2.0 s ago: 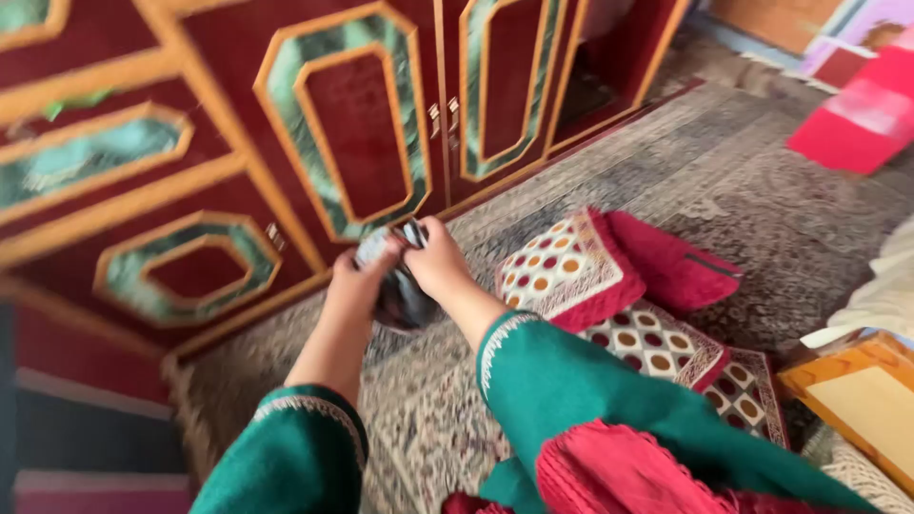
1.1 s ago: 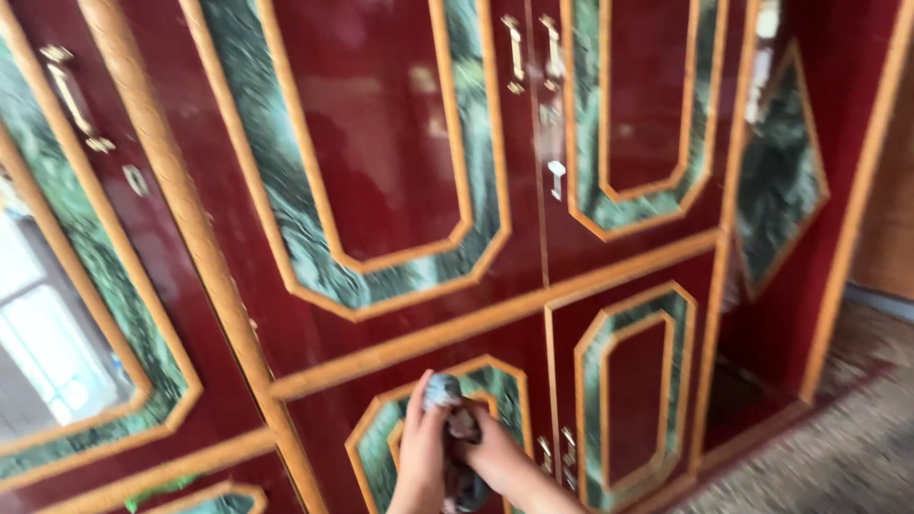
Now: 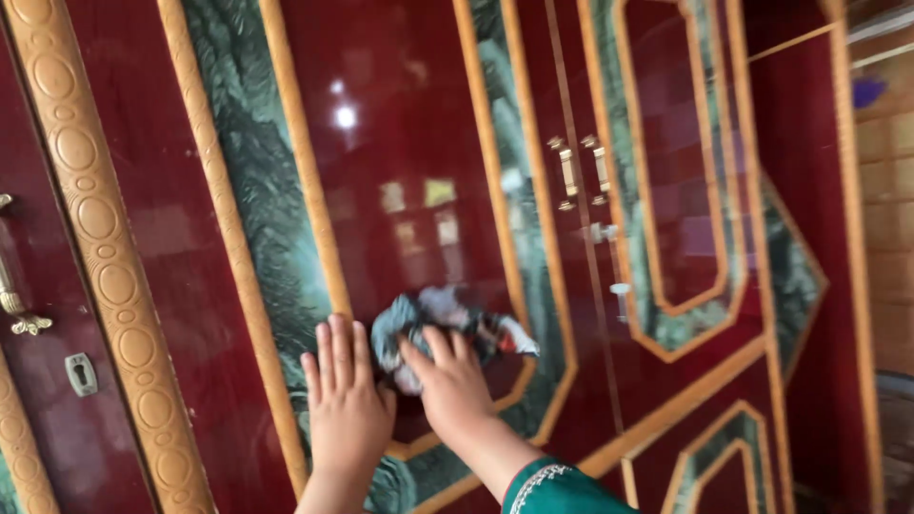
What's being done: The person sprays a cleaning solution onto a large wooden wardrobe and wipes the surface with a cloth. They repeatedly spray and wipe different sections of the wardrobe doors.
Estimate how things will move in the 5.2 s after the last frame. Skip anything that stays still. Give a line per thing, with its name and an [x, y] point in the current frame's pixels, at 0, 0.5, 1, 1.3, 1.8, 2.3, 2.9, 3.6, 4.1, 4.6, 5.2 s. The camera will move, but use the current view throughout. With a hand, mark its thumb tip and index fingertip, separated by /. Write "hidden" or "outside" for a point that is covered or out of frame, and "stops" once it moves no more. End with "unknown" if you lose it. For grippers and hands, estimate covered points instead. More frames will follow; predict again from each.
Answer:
grey and pink patterned cleaning cloth: [440, 336] [631, 487] outside hidden hidden hidden hidden hidden hidden hidden hidden
left hand: [384, 392]/[355, 324] outside/[538, 462] outside outside unknown
right hand: [427, 371]/[399, 338] outside/[625, 469] outside unknown

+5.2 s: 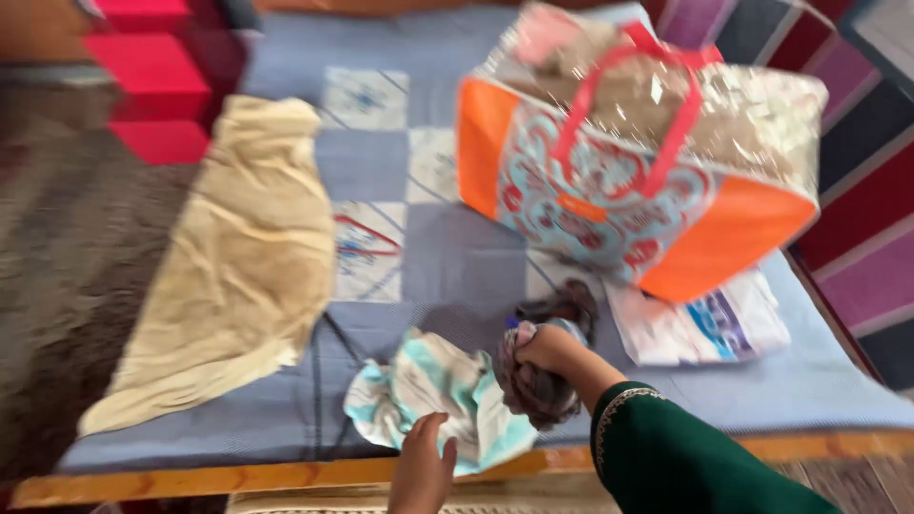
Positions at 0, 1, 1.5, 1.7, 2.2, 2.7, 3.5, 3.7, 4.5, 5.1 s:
grey and pink patterned cleaning cloth: [537, 380] outside hidden hidden hidden hidden hidden hidden hidden hidden
spray bottle with blue trigger head: [514, 331] outside hidden hidden hidden hidden hidden hidden hidden hidden
left hand: [452, 439]/[447, 415] outside unknown

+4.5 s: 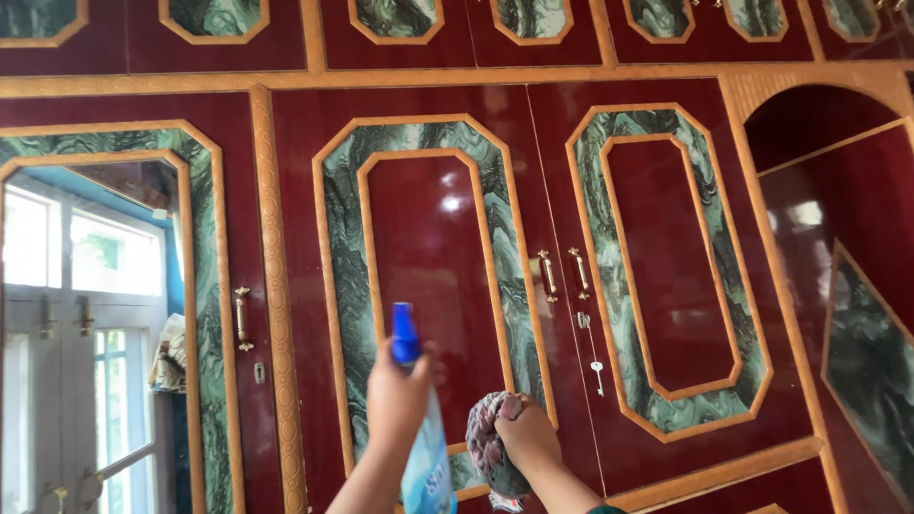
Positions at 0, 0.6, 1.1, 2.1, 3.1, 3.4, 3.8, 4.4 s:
grey and pink patterned cleaning cloth: [496, 445] [537, 451] [510, 479] [397, 329] [363, 299] [420, 279] [423, 257] [441, 221]
spray bottle with blue trigger head: [423, 428] [499, 421] [441, 488] [303, 380] [344, 371] [358, 352] [375, 331] [361, 324]
left hand: [432, 350]/[422, 346] [510, 346]/[502, 361] [441, 425]/[438, 449] [307, 361]/[306, 364] [344, 350]/[350, 360] [359, 324]/[353, 317] [369, 278]/[369, 264] [368, 275]/[366, 281]
right hand: [503, 420]/[505, 407] [551, 428]/[545, 431] [520, 455]/[526, 448] [362, 360]/[378, 323] [349, 327]/[346, 305] [409, 301]/[398, 280] [398, 288]/[394, 266] [419, 240]/[413, 215]

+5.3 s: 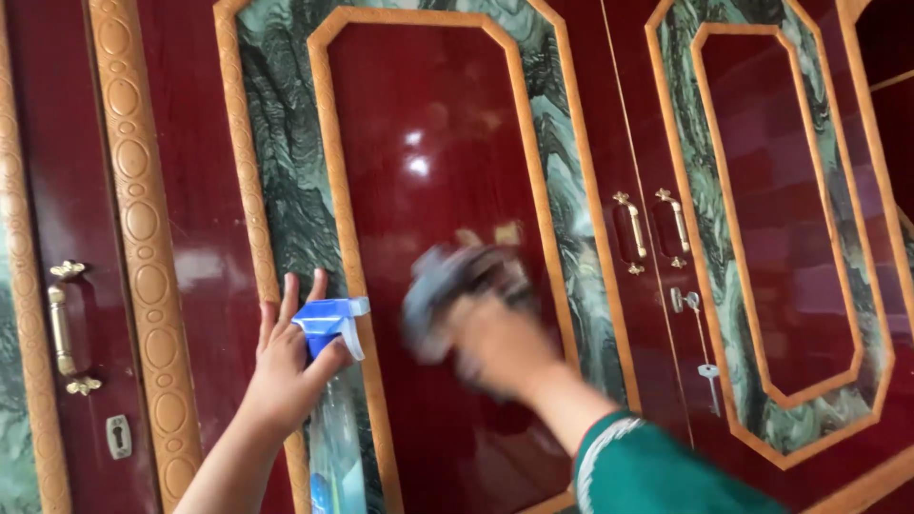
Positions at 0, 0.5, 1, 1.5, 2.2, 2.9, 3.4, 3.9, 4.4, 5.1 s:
grey and pink patterned cleaning cloth: [464, 307] [526, 329] [437, 281] [524, 254] [486, 442] [405, 275] [443, 407] [461, 477] [592, 463] [514, 408]
spray bottle with blue trigger head: [336, 421] [334, 435] [345, 451] [342, 459] outside outside outside outside outside outside
left hand: [343, 345]/[349, 318] [347, 345]/[346, 302] [361, 371]/[359, 331] [357, 368]/[358, 340] [384, 466]/[368, 464] [382, 462]/[374, 422] [405, 493]/[388, 447] outside/[411, 511] [541, 481]/[532, 496] [509, 442]/[521, 437]
right hand: [471, 344]/[449, 328] [497, 359]/[501, 318] [426, 315]/[395, 281] [498, 274]/[504, 235] [478, 497]/[454, 447] [381, 320]/[369, 270] [400, 484]/[419, 466] outside [583, 504]/[566, 498] [537, 367]/[538, 345]

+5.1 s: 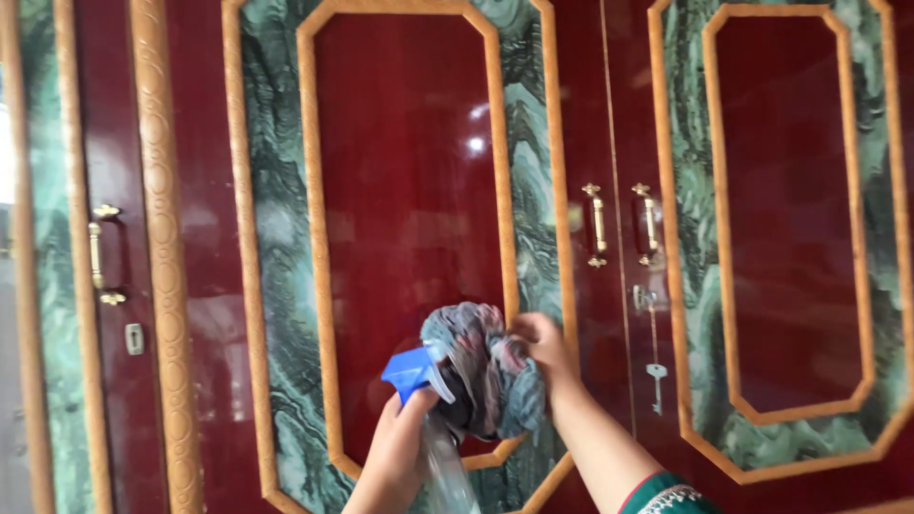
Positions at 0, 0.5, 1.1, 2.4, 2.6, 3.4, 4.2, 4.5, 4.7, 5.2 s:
grey and pink patterned cleaning cloth: [483, 371] [439, 300] [384, 235] [418, 198] [470, 134] [525, 274] [546, 426] [515, 487] [464, 508] outside
spray bottle with blue trigger head: [440, 450] [417, 399] [323, 334] [346, 297] [361, 283] [490, 406] outside outside outside outside
left hand: [436, 388]/[452, 387] [404, 328]/[418, 321] [315, 256]/[315, 255] [333, 222]/[344, 247] [363, 224]/[372, 249] [483, 343]/[491, 360] [455, 483]/[463, 495] outside outside outside
right hand: [509, 338]/[516, 319] [439, 357]/[419, 309] [350, 265]/[335, 236] [395, 224]/[379, 198] [447, 152]/[443, 124] [499, 297]/[515, 267] [520, 448]/[536, 423] [493, 490]/[506, 489] [435, 502]/[454, 504] outside

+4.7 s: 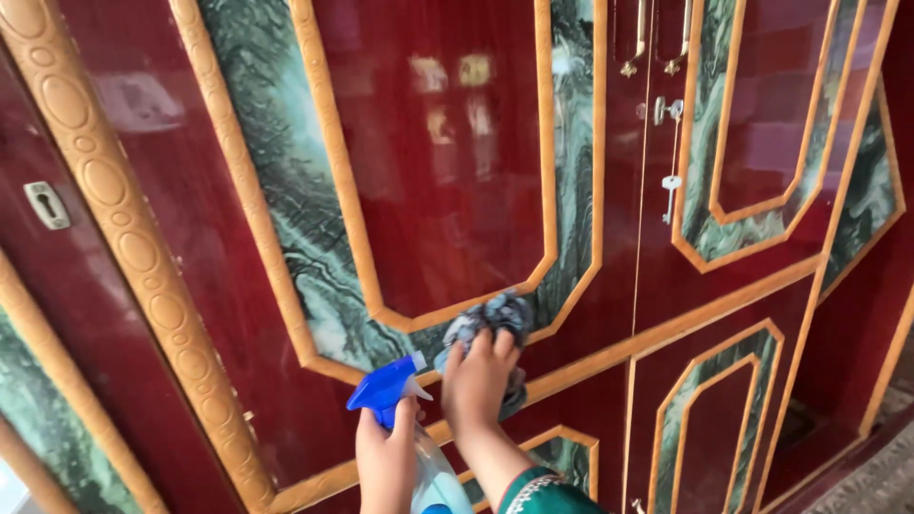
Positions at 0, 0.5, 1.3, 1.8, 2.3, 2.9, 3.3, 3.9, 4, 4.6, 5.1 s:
grey and pink patterned cleaning cloth: [488, 343] [416, 379] [511, 352] [628, 200] [579, 349] [593, 357] [521, 409] [253, 410] [213, 314] [423, 458] [634, 417]
spray bottle with blue trigger head: [421, 463] [383, 467] [533, 433] [545, 390] [540, 433] [533, 473] outside outside outside outside [545, 490]
left hand: [407, 400]/[410, 399] [373, 418]/[374, 424] [502, 364]/[502, 374] [529, 345]/[531, 353] [532, 392]/[527, 397] [517, 426]/[514, 441] [424, 476]/[421, 486] [221, 507]/outside [191, 488]/outside [303, 478]/[300, 504] [535, 406]/[527, 430]
right hand: [461, 343]/[476, 342] [380, 412]/[393, 413] [503, 373]/[501, 373] [641, 195]/[646, 160] [578, 354]/[584, 330] [593, 355]/[598, 344] [524, 390]/[533, 379] [256, 443]/[248, 377] [227, 350]/[218, 261] [401, 460]/[394, 456] [651, 414]/[626, 388]

